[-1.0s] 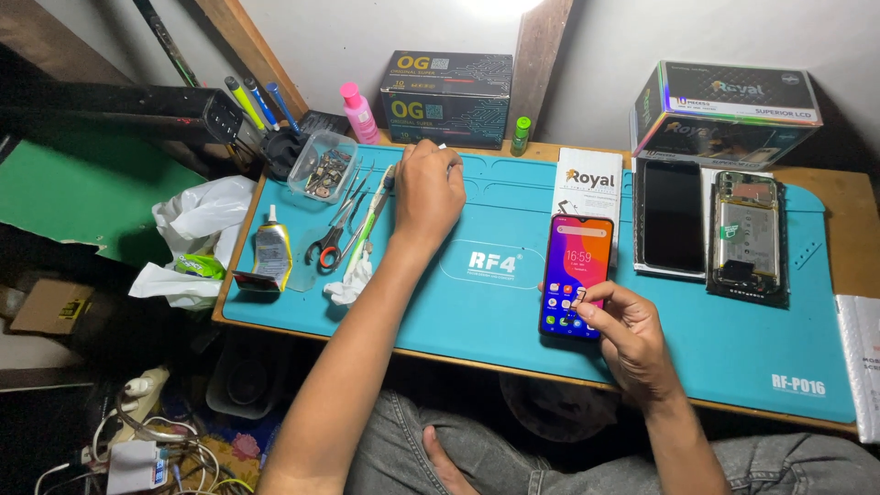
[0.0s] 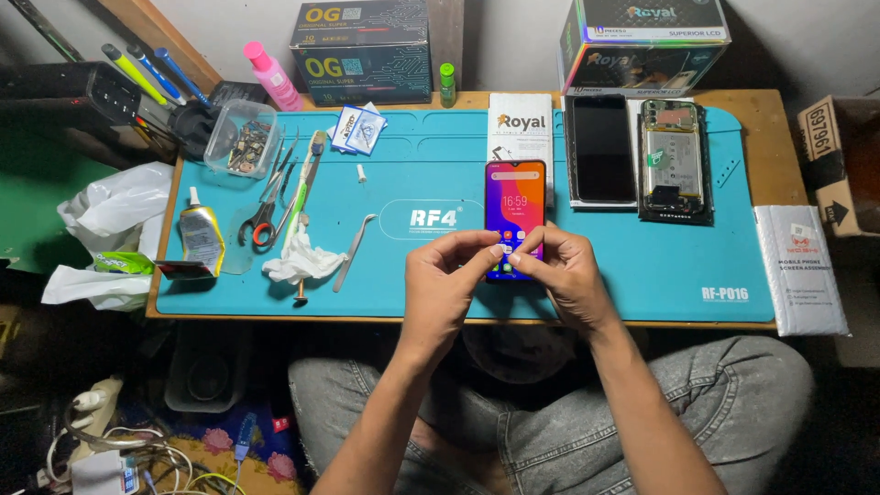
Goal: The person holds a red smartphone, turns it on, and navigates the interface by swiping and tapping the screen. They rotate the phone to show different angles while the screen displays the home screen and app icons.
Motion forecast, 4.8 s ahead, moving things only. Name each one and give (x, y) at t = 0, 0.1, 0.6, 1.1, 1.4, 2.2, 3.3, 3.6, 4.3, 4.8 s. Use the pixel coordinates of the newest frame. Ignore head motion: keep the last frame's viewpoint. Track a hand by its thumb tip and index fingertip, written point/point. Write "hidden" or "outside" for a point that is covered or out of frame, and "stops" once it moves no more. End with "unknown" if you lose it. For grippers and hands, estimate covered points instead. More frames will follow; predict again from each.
red smartphone with lit screen: (514, 220) (514, 220) (514, 220) (514, 220) (514, 220) (514, 220) (512, 242) (517, 243) (526, 245) (531, 245)
small SIM card tray: (506, 250) (507, 250) (506, 253) (506, 255) (506, 256) (502, 246) (460, 222) (467, 219) hidden hidden
left hand: (509, 247)/(501, 234) (507, 246)/(502, 232) (492, 244)/(492, 228) (506, 248)/(509, 235) (506, 247)/(509, 237) (492, 247)/(497, 243) (454, 223)/(458, 220) (464, 218)/(467, 213) (481, 217)/(477, 199) (482, 215)/(480, 186)
right hand: (508, 261)/(518, 264) (507, 261)/(516, 263) (506, 258)/(513, 259) (506, 264)/(514, 264) (506, 264)/(514, 264) (518, 250)/(511, 234) (531, 253)/(520, 188) (534, 251)/(523, 188) (559, 240)/(525, 189) (574, 228)/(521, 190)

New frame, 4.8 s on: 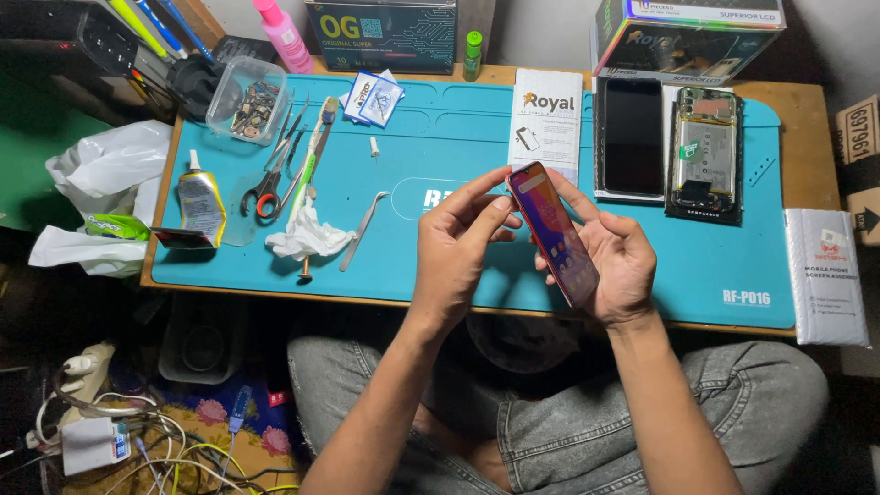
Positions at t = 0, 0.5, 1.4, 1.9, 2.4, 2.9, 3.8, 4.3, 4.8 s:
red smartphone with lit screen: (553, 235) (544, 236) (538, 239) (537, 240) (530, 234) (527, 233) (545, 234) stops
small SIM card tray: hidden hidden hidden hidden hidden (486, 213) (501, 201) (496, 204) (483, 205)
left hand: (508, 200)/(507, 168) (505, 203)/(498, 170) (495, 211)/(493, 174) (495, 212)/(494, 177) (483, 204)/(486, 174) (482, 211)/(487, 207) (499, 203)/(498, 195) (481, 202)/(495, 188) (467, 206)/(479, 191)
right hand: (604, 220)/(547, 175) (587, 232)/(545, 177) (583, 229)/(537, 178) (579, 233)/(538, 179) (570, 244)/(546, 168) (564, 243)/(539, 185) (584, 222)/(537, 188) stops

